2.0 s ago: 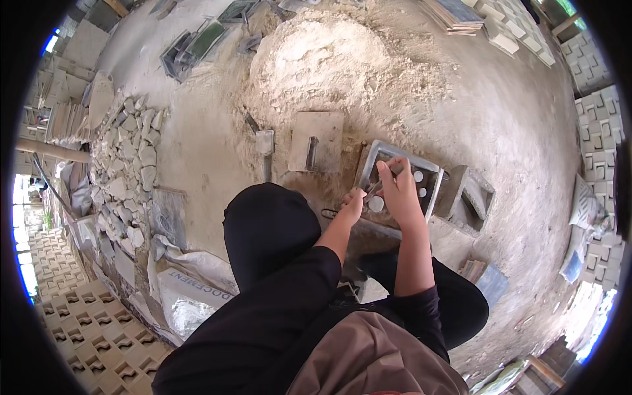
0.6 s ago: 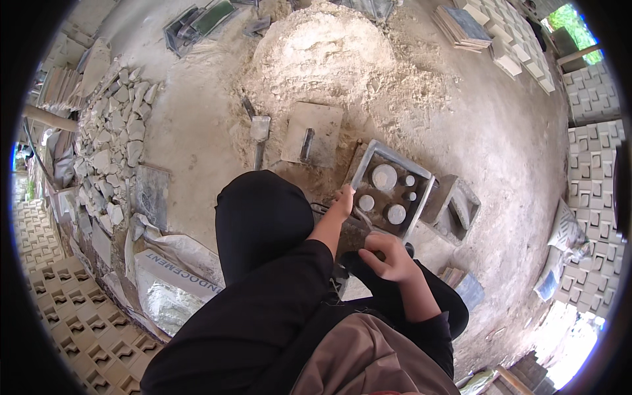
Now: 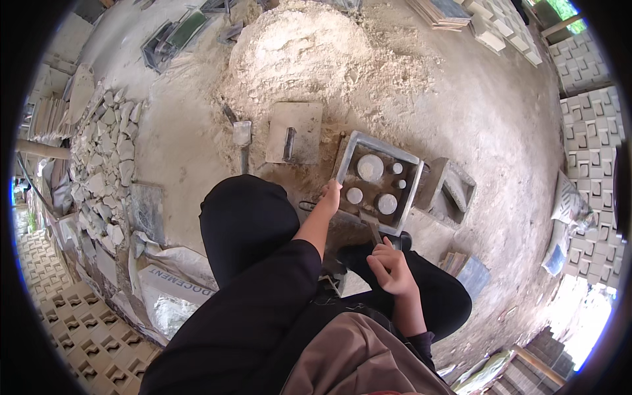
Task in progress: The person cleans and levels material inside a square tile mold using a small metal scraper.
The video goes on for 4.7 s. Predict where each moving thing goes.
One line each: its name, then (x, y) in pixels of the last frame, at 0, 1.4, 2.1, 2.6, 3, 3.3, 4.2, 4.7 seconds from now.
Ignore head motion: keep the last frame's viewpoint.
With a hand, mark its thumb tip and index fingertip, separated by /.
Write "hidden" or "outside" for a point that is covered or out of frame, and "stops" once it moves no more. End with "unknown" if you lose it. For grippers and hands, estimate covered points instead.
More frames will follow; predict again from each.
small hammer-shaped metal scraper: (378, 238) (378, 232) (387, 237) (387, 234) (384, 227) (384, 222) (377, 219) (389, 217)
left hand: (340, 184)/(334, 187) (318, 174)/(316, 173) (321, 182)/(321, 184) (324, 182)/(321, 176) (329, 185)/(328, 182) (331, 185)/(328, 184) (321, 182)/(318, 186) (327, 186)/(324, 187)
right hand: (370, 257)/(379, 268) (368, 246)/(373, 260) (386, 253)/(383, 268) (384, 249)/(381, 262) (391, 241)/(380, 256) (390, 235)/(377, 250) (353, 236)/(355, 248) (365, 219)/(365, 234)

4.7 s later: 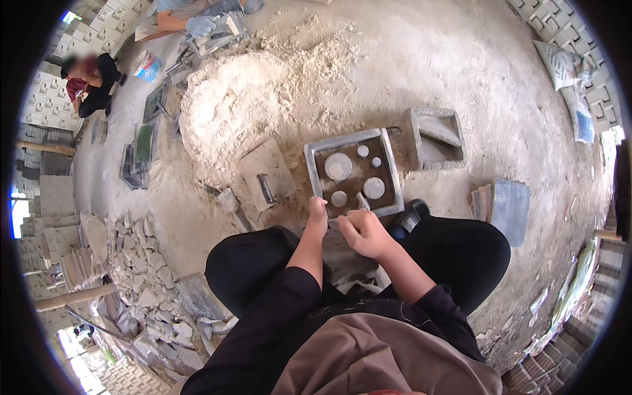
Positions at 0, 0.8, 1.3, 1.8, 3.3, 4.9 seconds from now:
small hammer-shaped metal scraper: (364, 205) (355, 200) (377, 203) (380, 204) (378, 205) (401, 176)
left hand: (323, 200)/(322, 202) (317, 201)/(318, 202) (321, 201)/(319, 205) (322, 200)/(320, 201) (324, 200)/(321, 204) (304, 198)/(299, 204)
right hand: (342, 220)/(352, 233) (353, 208)/(358, 221) (406, 198)/(404, 217) (410, 183)/(406, 203) (403, 198)/(396, 214) (430, 154)/(425, 176)

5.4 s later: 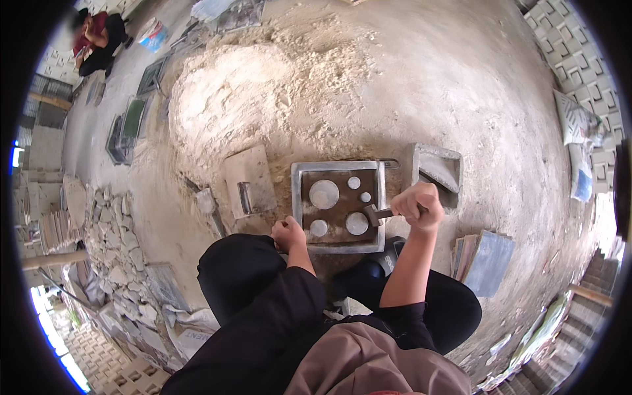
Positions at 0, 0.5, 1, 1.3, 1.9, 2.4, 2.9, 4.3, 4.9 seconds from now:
small hammer-shaped metal scraper: (385, 213) (364, 200) (371, 200) (366, 206) (334, 197) (318, 228) hidden (364, 214) (375, 226)
right hand: (424, 198)/(423, 217) (395, 180)/(404, 194) (419, 171)/(404, 205) (413, 174)/(405, 207) (337, 182)/(361, 204) (307, 220)/(332, 225) (307, 235)/(334, 234) (405, 205)/(402, 224) (416, 221)/(406, 236)

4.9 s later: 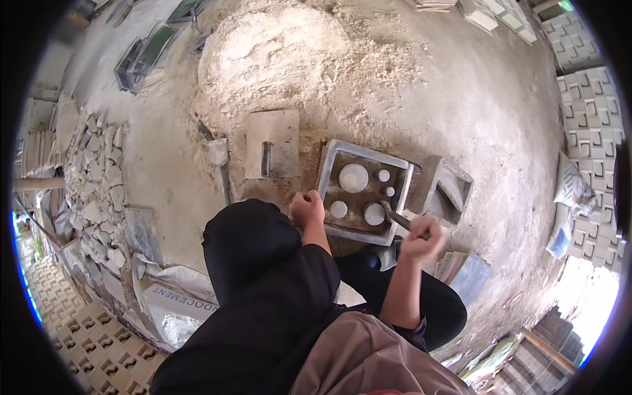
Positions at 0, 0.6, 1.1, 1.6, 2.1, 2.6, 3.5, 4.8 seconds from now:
small hammer-shaped metal scraper: (400, 220) (401, 242) (383, 257) (366, 252) (367, 250) (362, 245) (365, 243) (399, 206)
right hand: (438, 225)/(426, 236) (435, 252)/(422, 261) (398, 272)/(396, 271) (360, 286)/(363, 285) (361, 285)/(363, 285) (344, 265)/(350, 271) (330, 266)/(343, 268) (434, 203)/(418, 217)

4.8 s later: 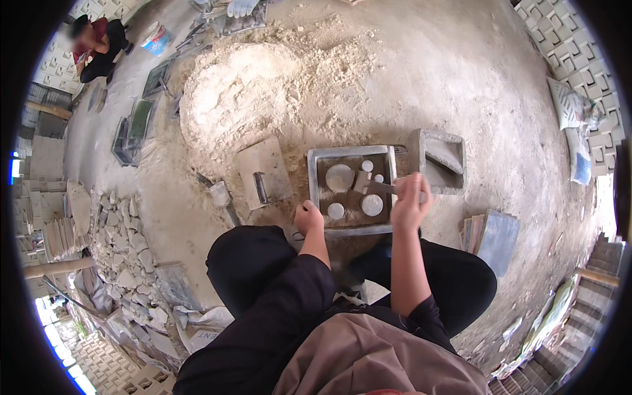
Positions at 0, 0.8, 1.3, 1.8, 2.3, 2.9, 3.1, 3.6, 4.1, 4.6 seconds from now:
small hammer-shaped metal scraper: (383, 188) (382, 163) (372, 163) (354, 148) (326, 150) (323, 151) (321, 156) (317, 156) (324, 152) (303, 164)
right hand: (416, 173)/(406, 192) (399, 135)/(396, 155) (386, 138)/(388, 157) (346, 127)/(360, 138) (324, 144)/(337, 146) (336, 106)/(336, 133) (332, 110)/(339, 140) (338, 108)/(343, 135) (338, 111)/(344, 135) (301, 141)/(319, 156)

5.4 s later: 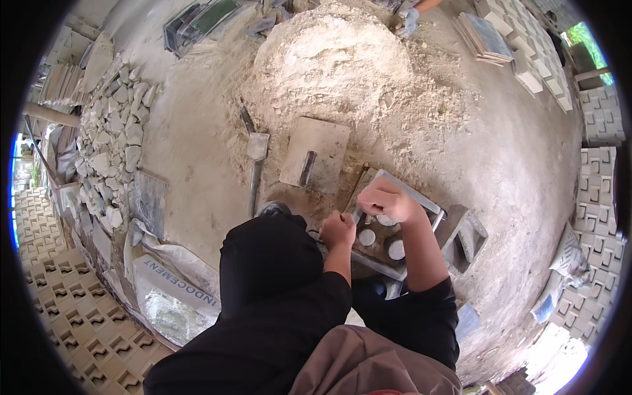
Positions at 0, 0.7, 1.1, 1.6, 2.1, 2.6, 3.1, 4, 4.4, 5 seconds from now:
small hammer-shaped metal scraper: (363, 212) (397, 245) (359, 287) (380, 247) (382, 246) (394, 247) (399, 243) (419, 248) (424, 244) (439, 239)
left hand: (344, 215)/(340, 221) (343, 213)/(340, 219) (341, 212)/(338, 218) (339, 210)/(336, 215) (335, 209)/(332, 213) stops
right hand: (364, 196)/(385, 208) (374, 237)/(383, 244) (344, 283)/(361, 286) (348, 287)/(364, 288) (355, 278)/(367, 283) (357, 282)/(367, 283) (372, 244)/(380, 250) (422, 244)/(415, 250) (439, 243)/(428, 254) (461, 244)/(449, 255)

